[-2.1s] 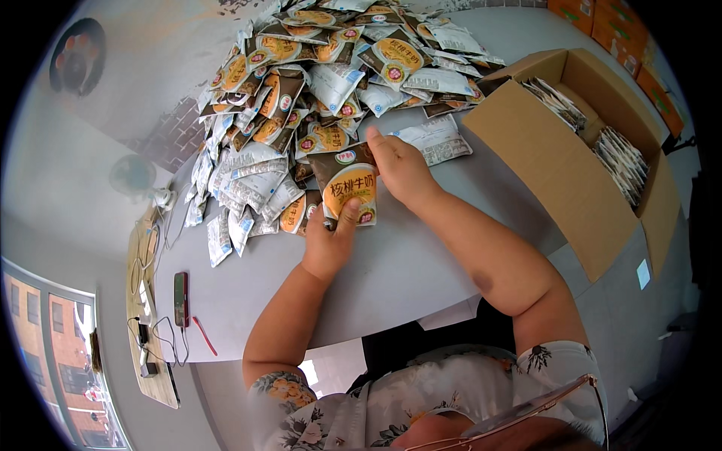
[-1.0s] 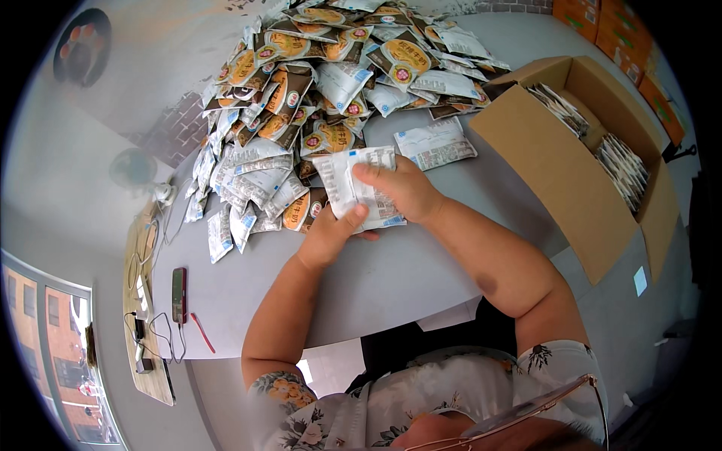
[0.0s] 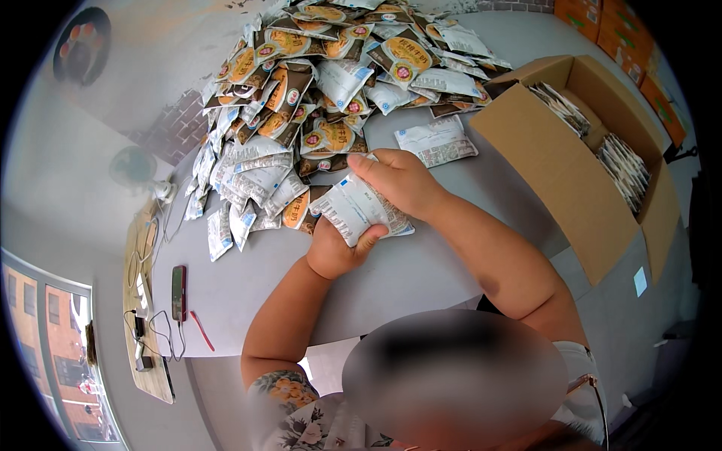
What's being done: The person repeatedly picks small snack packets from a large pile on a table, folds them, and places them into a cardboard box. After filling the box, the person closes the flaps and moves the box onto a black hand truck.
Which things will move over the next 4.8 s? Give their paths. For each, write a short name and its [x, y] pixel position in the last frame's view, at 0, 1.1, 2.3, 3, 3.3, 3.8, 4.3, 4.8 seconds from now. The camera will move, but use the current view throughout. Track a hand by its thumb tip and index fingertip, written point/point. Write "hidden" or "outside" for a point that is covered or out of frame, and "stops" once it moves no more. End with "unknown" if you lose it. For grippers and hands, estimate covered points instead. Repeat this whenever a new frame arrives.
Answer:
brown and white walnut milk pouch: [362, 205] [354, 203] [345, 213] [340, 214] [344, 209] [341, 208] [342, 212] [331, 216]
left hand: [383, 230]/[378, 200] [374, 224]/[365, 192] [303, 175]/[327, 174] [290, 174]/[323, 174] [299, 174]/[325, 178] [291, 177]/[308, 171] [362, 214]/[343, 183] [312, 173]/[316, 181]
right hand: [352, 161]/[360, 182] [356, 152]/[349, 179] [335, 214]/[347, 214] [335, 220]/[347, 212] [336, 214]/[351, 211] [336, 215]/[353, 211] [344, 235]/[361, 229] [336, 221]/[351, 217]

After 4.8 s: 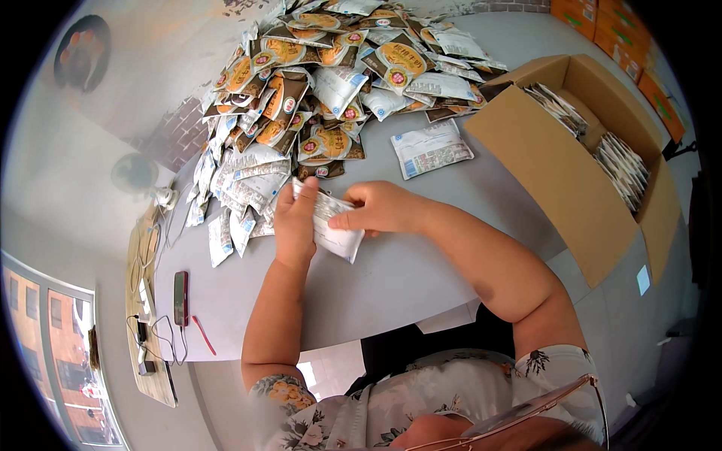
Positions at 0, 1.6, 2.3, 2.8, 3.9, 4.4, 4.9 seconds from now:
brown and white walnut milk pouch: [329, 221] [339, 208] [347, 182] [348, 191] [351, 200] [331, 187] [346, 197]
left hand: [310, 179]/[314, 187] [295, 189]/[310, 181] [328, 197]/[334, 179] [362, 211]/[355, 192] [360, 220]/[360, 207] [339, 200]/[329, 190] [328, 197]/[327, 176]
right hand: [333, 226]/[349, 222] [353, 154]/[338, 181] [353, 161]/[349, 165] [354, 161]/[353, 162] [358, 155]/[350, 178] [360, 147]/[361, 181] [353, 175]/[351, 178]

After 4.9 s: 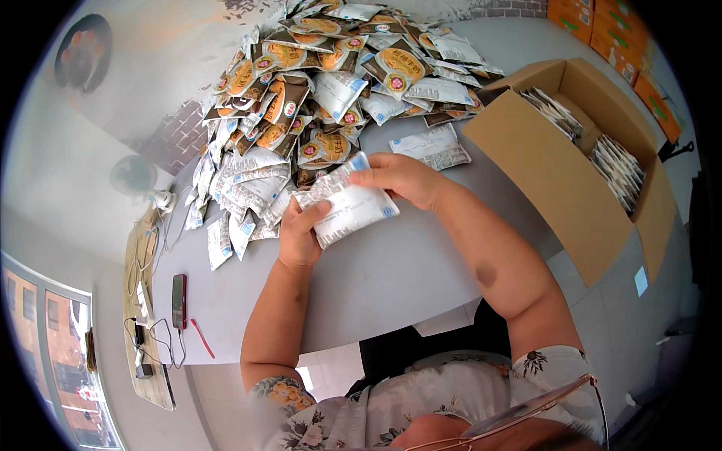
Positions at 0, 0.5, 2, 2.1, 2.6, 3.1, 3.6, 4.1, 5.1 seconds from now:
left hand: [328, 200]/[326, 179] [320, 183]/[334, 188] [313, 189]/[336, 184] [311, 189]/[337, 182] [351, 203]/[362, 195] [358, 202]/[364, 198] [344, 194]/[354, 191] [360, 212]/[369, 200] [358, 208]/[366, 198]
right hand: [353, 179]/[350, 182] [346, 197]/[346, 190] [334, 198]/[341, 195] [335, 197]/[338, 193] [350, 175]/[347, 173] [348, 183]/[346, 186] [351, 181]/[348, 190] [353, 179]/[345, 182] [351, 187]/[345, 183]

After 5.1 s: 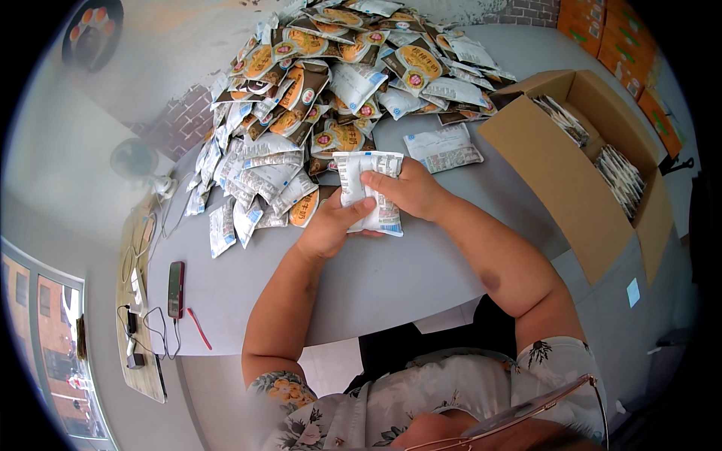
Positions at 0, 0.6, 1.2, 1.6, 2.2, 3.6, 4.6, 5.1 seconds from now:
brown and white walnut milk pouch: [369, 193] [343, 167] [376, 175] [369, 183] [343, 192] [566, 97] hidden hidden
left hand: [371, 200]/[378, 191] [365, 195]/[347, 169] [341, 185]/[357, 173] [360, 191]/[366, 177] [321, 179]/[342, 164] [344, 183]/[369, 198] [359, 186]/[377, 196] [375, 192]/[385, 197]
right hand: [366, 178]/[358, 174] [350, 195]/[357, 161] [375, 167]/[356, 164] [365, 176]/[357, 169] [377, 176]/[350, 139] [571, 108]/[579, 109] [539, 77]/[549, 89] [430, 166]/[435, 134]

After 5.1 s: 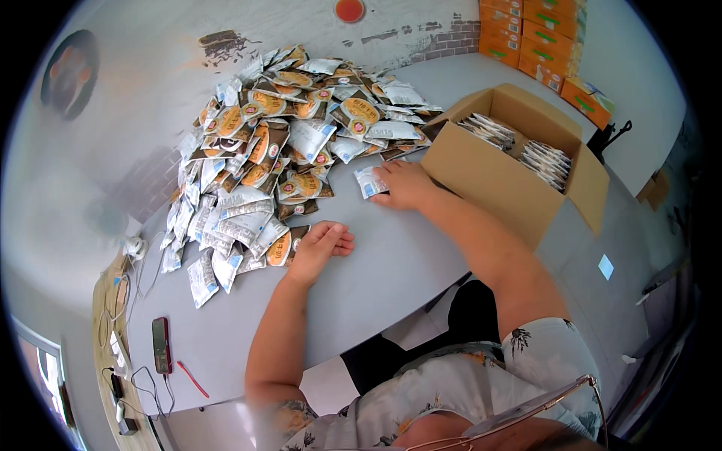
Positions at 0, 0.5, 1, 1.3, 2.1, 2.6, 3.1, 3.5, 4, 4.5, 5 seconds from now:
brown and white walnut milk pouch: [381, 179] [343, 199] [337, 221] [336, 227] [340, 234] [315, 255] [335, 246] [338, 247] [341, 246] [307, 230] [305, 227]
left hand: [337, 225]/[346, 230] [314, 214]/[326, 214] [343, 234]/[345, 237] [349, 237]/[347, 238] [357, 251]/[351, 236] [332, 265]/[322, 243] [351, 254]/[345, 229] [346, 259]/[331, 237] [357, 261]/[342, 233] [304, 247]/[295, 233] [298, 225]/[295, 215]
right hand: [379, 198]/[379, 171] [362, 168]/[339, 185] [334, 212]/[327, 211] [332, 216]/[328, 211] [330, 210]/[328, 217] [318, 214]/[327, 229] [319, 211]/[331, 214] [318, 201]/[324, 218] [315, 210]/[322, 224] [308, 232]/[316, 237] [310, 241]/[326, 246]

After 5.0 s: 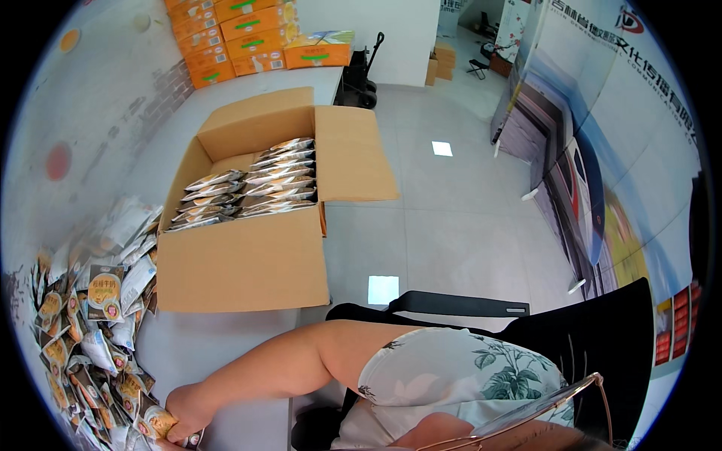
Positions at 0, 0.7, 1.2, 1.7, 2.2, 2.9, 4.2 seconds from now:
brown and white walnut milk pouch: [166, 423] [186, 443] [182, 445] [172, 438] [186, 440] [187, 431] [186, 443]
left hand: [162, 425]/[154, 413] [148, 443]/[159, 431] [154, 438]/[162, 425] [148, 420]/[154, 409] [148, 440]/[154, 426] [150, 437]/[157, 423] [151, 432]/[165, 440]
right hand: [177, 439]/[191, 425] outside/[213, 443] outside/[209, 440] outside/[206, 437] outside/[203, 436] [198, 447]/[203, 432] [197, 446]/[200, 420]

